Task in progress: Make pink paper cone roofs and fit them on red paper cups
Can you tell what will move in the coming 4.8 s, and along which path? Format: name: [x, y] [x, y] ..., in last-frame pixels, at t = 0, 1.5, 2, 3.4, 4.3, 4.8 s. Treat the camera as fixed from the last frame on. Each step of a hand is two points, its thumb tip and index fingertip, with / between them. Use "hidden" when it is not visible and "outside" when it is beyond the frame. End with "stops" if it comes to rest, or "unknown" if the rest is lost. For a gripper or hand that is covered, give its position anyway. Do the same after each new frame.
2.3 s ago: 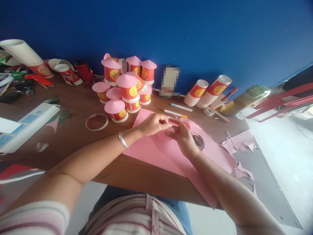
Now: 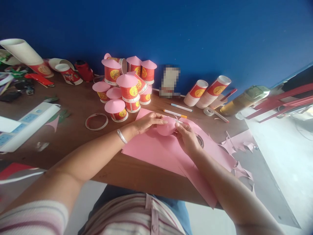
left hand: [169, 123]/[168, 125] [167, 121]/[167, 121] [165, 118]/[162, 119] [164, 122]/[162, 120] [164, 118]/[163, 119] [163, 116]/[161, 118]
right hand: [176, 123]/[172, 130] [176, 122]/[172, 128] [182, 118]/[171, 124] unknown

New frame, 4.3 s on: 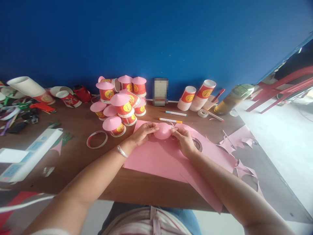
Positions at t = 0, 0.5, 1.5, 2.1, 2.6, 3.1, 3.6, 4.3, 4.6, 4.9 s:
pink paper cone: [163, 131] [162, 130] [163, 134] [128, 144] [120, 148] [103, 145] [103, 142] stops
thin tape roll: [97, 140] [97, 140] [97, 140] [97, 140] [97, 140] [89, 134] [87, 131] stops
left hand: [159, 128]/[158, 129] [158, 126]/[156, 127] [159, 131]/[160, 129] [122, 145]/[122, 142] [113, 148]/[114, 146] [98, 146]/[97, 141] [97, 138]/[95, 138] [162, 131]/[160, 136] [158, 134]/[158, 138] [158, 135]/[158, 138]
right hand: [171, 130]/[171, 135] [174, 127]/[168, 134] [167, 134]/[167, 136] [162, 138]/[161, 138] [162, 139]/[161, 139] [162, 139]/[161, 139] [161, 139]/[161, 140] [165, 133]/[168, 142] [166, 137]/[167, 139] [177, 143]/[174, 137]

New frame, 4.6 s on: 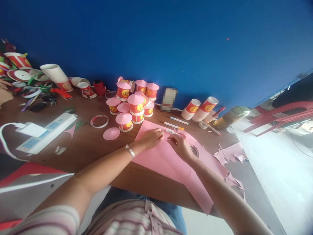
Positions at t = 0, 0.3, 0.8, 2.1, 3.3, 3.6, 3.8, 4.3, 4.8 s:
white glue tube: [172, 132] [172, 132] [172, 132] [176, 127] stops
black-handled scissors: [194, 151] [192, 149] [189, 147] [214, 145] [210, 136] [210, 135] [205, 139] [182, 134] [187, 140]
pink paper sheet with cutouts: [194, 170] [194, 170] [194, 170] [194, 170] [194, 147] [189, 150] stops
left hand: [161, 136]/[160, 139] [161, 136]/[160, 139] [169, 174]/[169, 162] [172, 126]/[172, 128] [163, 135]/[165, 137] [168, 137]/[166, 140] [169, 141]/[168, 137] [165, 139]/[164, 141] [158, 136]/[155, 138]
right hand: [169, 139]/[169, 141] [177, 147]/[175, 141] [193, 153]/[192, 149] [211, 149]/[211, 143] [210, 140]/[208, 134] [209, 140]/[208, 134] [203, 142]/[202, 137] [178, 139]/[177, 134] [193, 145]/[186, 139]

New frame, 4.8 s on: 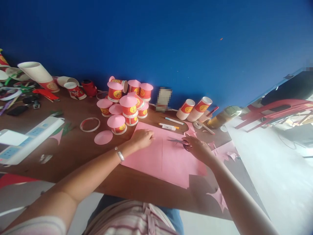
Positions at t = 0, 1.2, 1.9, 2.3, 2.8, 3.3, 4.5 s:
black-handled scissors: [182, 142] [189, 140] stops
rectangular pink paper sheet: [156, 155] [153, 154] [156, 150] [156, 146] [158, 146] [158, 153] [158, 153]
left hand: [153, 138]/[150, 141] [141, 129]/[148, 126] [140, 172]/[155, 153] [148, 170]/[157, 162] [151, 169]/[149, 168] [156, 152]/[153, 154] [162, 139]/[162, 141]
right hand: [188, 146]/[181, 140] [146, 147]/[147, 136] [162, 179]/[159, 160] [169, 180]/[160, 167] [174, 179]/[163, 170] [166, 168]/[162, 166] [175, 122]/[173, 118]

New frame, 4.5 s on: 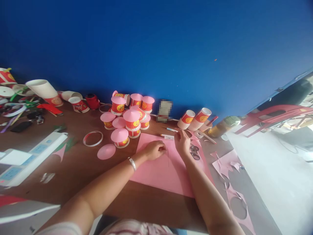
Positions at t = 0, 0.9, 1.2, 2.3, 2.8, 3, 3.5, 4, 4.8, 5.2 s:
red paper cup: [188, 117] [188, 117] [188, 117] [186, 119] [186, 118] [189, 113] [165, 154] [157, 161] stops
left hand: [165, 150]/[165, 152] [165, 149]/[165, 150] [165, 148]/[165, 149] [186, 126]/[184, 118] [185, 126]/[186, 119] unknown
right hand: [177, 133]/[174, 129] [177, 134]/[174, 131] [176, 133]/[174, 128] [182, 113]/[183, 112] unknown

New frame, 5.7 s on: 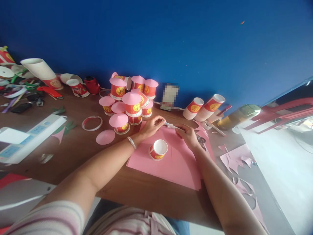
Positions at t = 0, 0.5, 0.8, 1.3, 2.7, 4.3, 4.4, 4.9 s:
red paper cup: [158, 150] [158, 150] [158, 150] [158, 150] [157, 130] [158, 132] stops
white and blue pen: [175, 127] [182, 129] [194, 125] [188, 128] [166, 137] [157, 149] [158, 151] [169, 157]
blue pen cap: [167, 124] [169, 126] [168, 129] [166, 134] hidden hidden hidden hidden
left hand: [166, 121]/[164, 122] [171, 129]/[168, 129] [169, 129]/[166, 129] [168, 126]/[167, 130] [155, 122]/[163, 125] [158, 123]/[162, 126] [158, 123]/[162, 123] [165, 130]/[162, 128]
right hand: [175, 128]/[174, 128] [182, 122]/[178, 128] [196, 119]/[191, 123] [191, 120]/[186, 123] [176, 132]/[175, 137] [166, 144]/[163, 144] [167, 145]/[165, 145] [167, 150]/[164, 150]

